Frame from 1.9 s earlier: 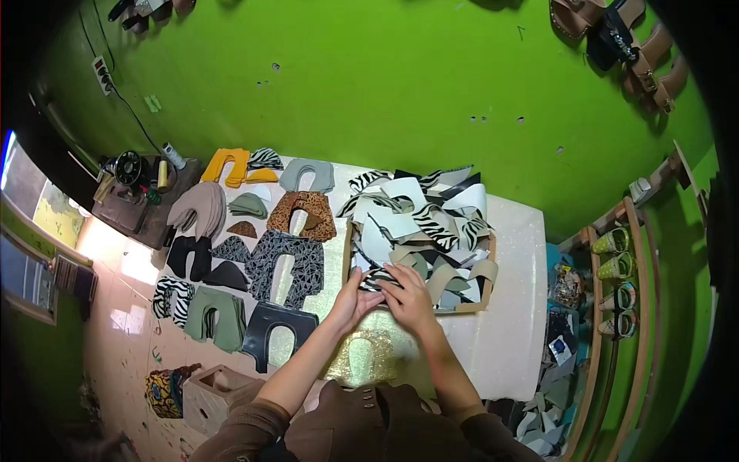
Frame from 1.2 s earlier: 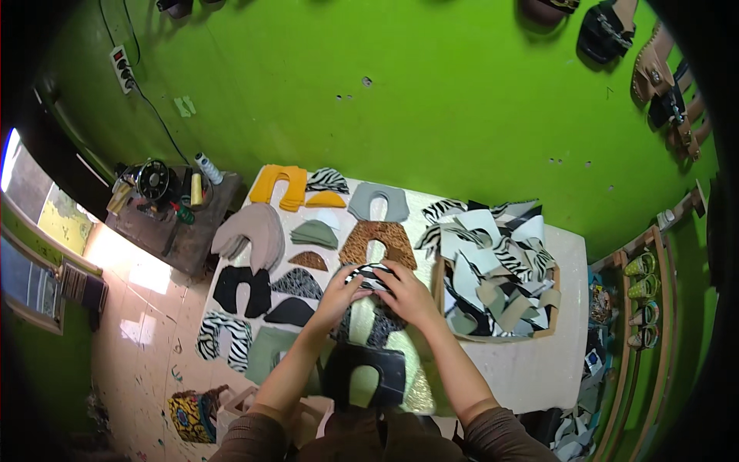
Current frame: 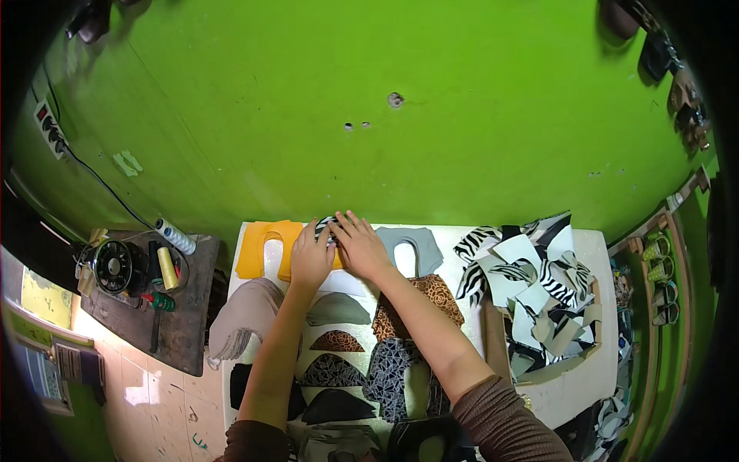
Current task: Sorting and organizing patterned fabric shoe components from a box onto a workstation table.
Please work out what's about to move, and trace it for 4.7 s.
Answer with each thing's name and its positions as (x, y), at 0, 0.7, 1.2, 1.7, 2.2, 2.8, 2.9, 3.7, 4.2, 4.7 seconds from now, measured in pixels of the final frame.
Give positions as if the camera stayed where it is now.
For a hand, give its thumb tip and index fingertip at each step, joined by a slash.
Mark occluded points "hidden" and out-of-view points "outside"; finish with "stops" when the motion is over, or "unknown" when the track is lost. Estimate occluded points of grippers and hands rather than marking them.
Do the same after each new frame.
zebra-print U-shaped fabric piece: (557, 286) (557, 286) (545, 284) (541, 296) (535, 311) (552, 308) (552, 307) (558, 373) (554, 344) (539, 338)
zebra-print U-shaped fabric piece: (580, 282) (580, 282) (580, 282) (580, 282) (582, 272) (582, 295) (582, 299) (581, 342) (568, 353) (555, 342)
left hand: (333, 245)/(328, 228) (506, 297)/(503, 290) (545, 305)/(540, 298) (533, 303)/(534, 302) (532, 307)/(536, 315) (549, 308)/(550, 311) (550, 310)/(549, 308) (570, 348)/(561, 362) (548, 344)/(547, 357) (534, 361)/(532, 349)
right hand: (342, 244)/(334, 224) (531, 287)/(531, 278) (543, 294)/(548, 280) (548, 327)/(549, 315) (572, 288)/(578, 279) (587, 300)/(586, 284) (585, 305)/(587, 289) (585, 323)/(588, 309) (570, 350)/(558, 340) (551, 342)/(547, 332)

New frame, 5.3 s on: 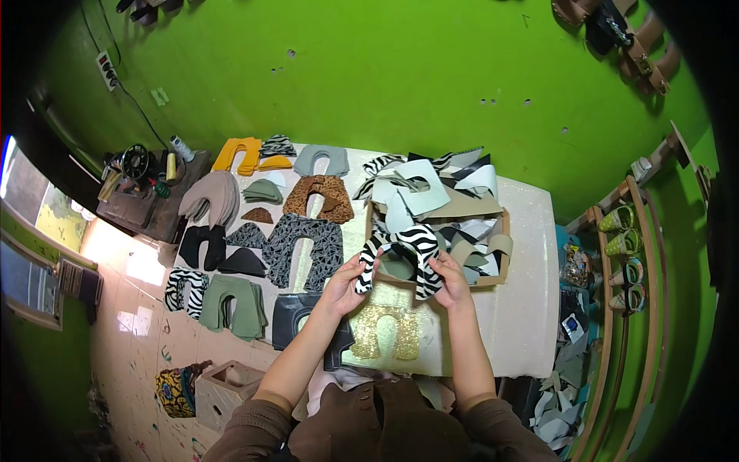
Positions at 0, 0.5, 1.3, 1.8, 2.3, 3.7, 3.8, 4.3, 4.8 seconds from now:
zebra-print U-shaped fabric piece: (409, 238) (285, 255) (187, 278) (184, 276) hidden (187, 279) stops
zebra-print U-shaped fabric piece: (420, 247) (284, 256) (181, 279) (175, 275) hidden hidden hidden hidden hidden
stack of dark navy U-shaped pieces: (299, 308) (299, 308) (299, 308) (299, 308) (299, 308) (299, 308) (299, 308) (319, 306) (311, 305)
left hand: (363, 264)/(374, 248) (262, 278)/(269, 267) (177, 291)/(178, 281) (189, 288)/(180, 268) (199, 289)/(198, 267) (245, 307)/(239, 279) (252, 309)/(248, 282) (309, 325)/(303, 294) (295, 314)/(297, 289)
right hand: (430, 259)/(427, 250) (316, 275)/(317, 269) (207, 297)/(209, 281) (197, 292)/(196, 276) (200, 291)/(203, 269) (256, 304)/(262, 286) (271, 308)/(276, 290) (329, 326)/(347, 300) (321, 331)/(338, 305)

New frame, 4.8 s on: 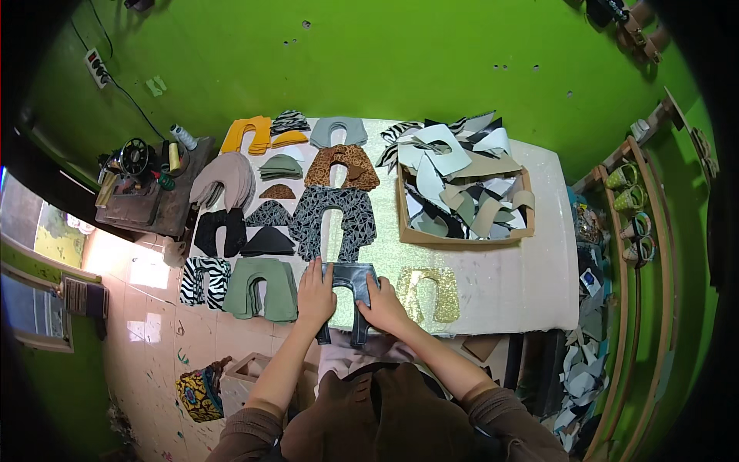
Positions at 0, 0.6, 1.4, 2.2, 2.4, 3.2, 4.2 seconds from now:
black half-moon piece: hidden hidden hidden (491, 201) (475, 193) (434, 195) (453, 193)
black half-moon piece: hidden hidden hidden hidden hidden (484, 191) (508, 177)
left hand: (328, 291)/(328, 263) (368, 278)/(376, 253) (436, 206)/(440, 190) (466, 218)/(462, 214) (454, 212)/(451, 205) (412, 213)/(412, 209) (427, 210)/(433, 206)
right hand: (359, 304)/(372, 275) (391, 284)/(391, 271) (447, 197)/(452, 193) (491, 216)/(491, 209) (492, 213)/(492, 209) (480, 194)/(479, 185) (514, 171)/(508, 169)

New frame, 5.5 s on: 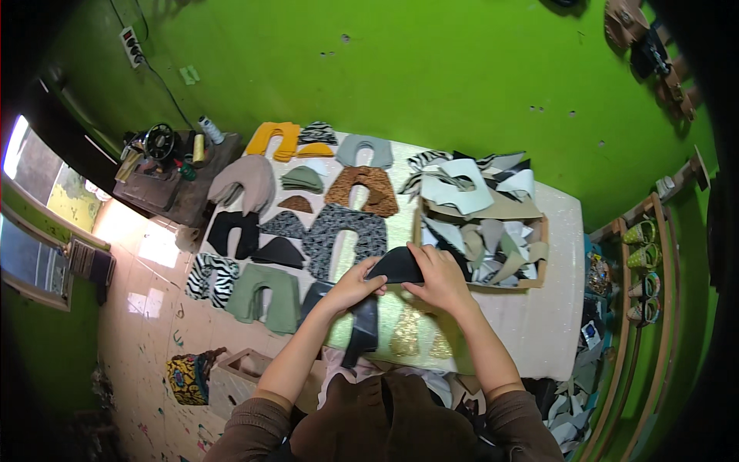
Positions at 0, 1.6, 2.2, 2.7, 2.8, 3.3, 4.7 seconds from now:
black half-moon piece: (397, 267) (286, 253) (284, 250) (278, 253) stops
black half-moon piece: (397, 264) (286, 252) (284, 249) (278, 252) stops
left hand: (387, 279)/(388, 264) (274, 266)/(282, 238) (268, 254)/(271, 249) (364, 268)/(370, 259) (400, 269)/(406, 260) (473, 270)/(476, 263) (472, 247)/(468, 242)
right hand: (408, 286)/(411, 245) (293, 268)/(288, 236) (292, 263)/(299, 253) (417, 299)/(419, 289) (450, 293)/(453, 283) (493, 257)/(506, 253) (522, 239)/(519, 236)

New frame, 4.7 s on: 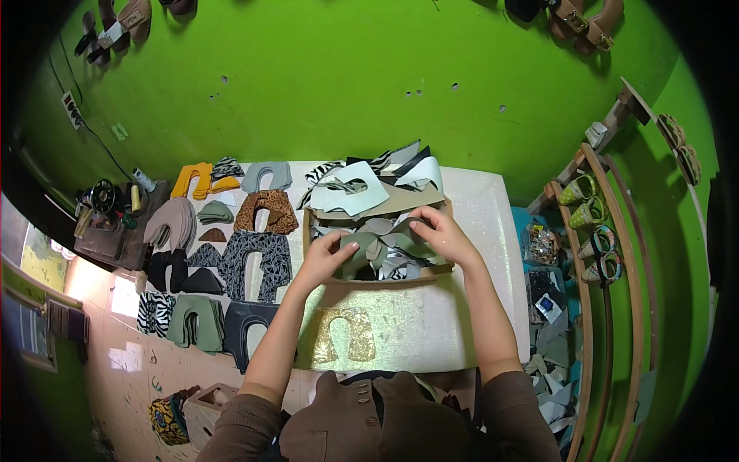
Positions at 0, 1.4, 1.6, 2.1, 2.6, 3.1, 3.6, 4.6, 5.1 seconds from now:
olive green U-shaped piece: (361, 244) (328, 250) (346, 257) (337, 258) (287, 283) (209, 309) (208, 307) (198, 310) (198, 310)
left hand: (357, 245)/(355, 241) (329, 241)/(333, 234) (350, 246)/(352, 243) (312, 252)/(319, 251) (259, 285)/(275, 280) (189, 312)/(197, 305) (186, 310)/(188, 298) (234, 311)/(234, 291) (337, 268)/(341, 254)
right hand: (410, 226)/(408, 224) (386, 255)/(376, 240) (365, 254)/(359, 233) (362, 265)/(356, 259) (315, 283)/(297, 281) (227, 313)/(217, 309) (222, 313)/(222, 297) (239, 318)/(239, 298) (357, 272)/(353, 260)

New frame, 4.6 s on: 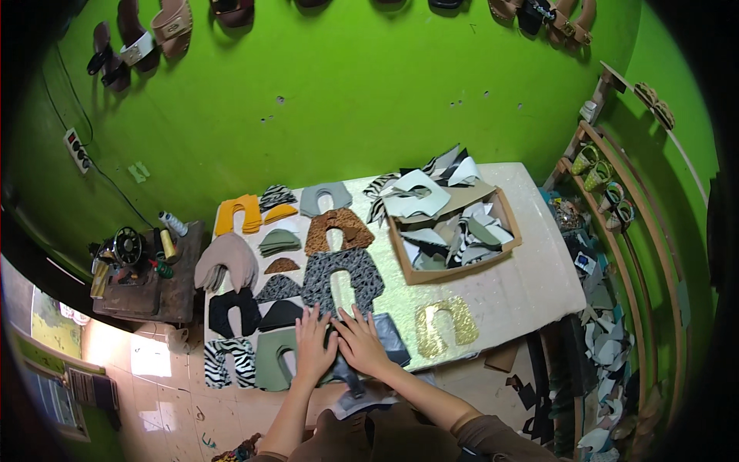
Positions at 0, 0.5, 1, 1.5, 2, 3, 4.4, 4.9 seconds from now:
white U-shaped piece: (419, 194) (419, 194) (419, 194) (416, 200) (432, 200) stops
olive green half-moon piece: hidden (430, 268) (430, 268) (430, 268) (430, 268) (441, 255) (450, 236) (430, 248)
olive green half-moon piece: (484, 232) (484, 232) (484, 232) (484, 232) (478, 234) (468, 239) (452, 233) (431, 245)
left hand: (335, 335)/(329, 315) (433, 264)/(432, 251) (412, 222)/(404, 211) (413, 213)/(397, 205) (433, 237)/(434, 222) (430, 259)/(427, 237) (435, 230)/(441, 228) (417, 251)/(417, 243)
right hand: (341, 340)/(336, 320) (451, 263)/(446, 253) (423, 202)/(416, 195) (427, 199)/(422, 199) (460, 236)/(458, 234) (471, 240)/(469, 220) (458, 232)/(457, 222) (443, 244)/(437, 241)

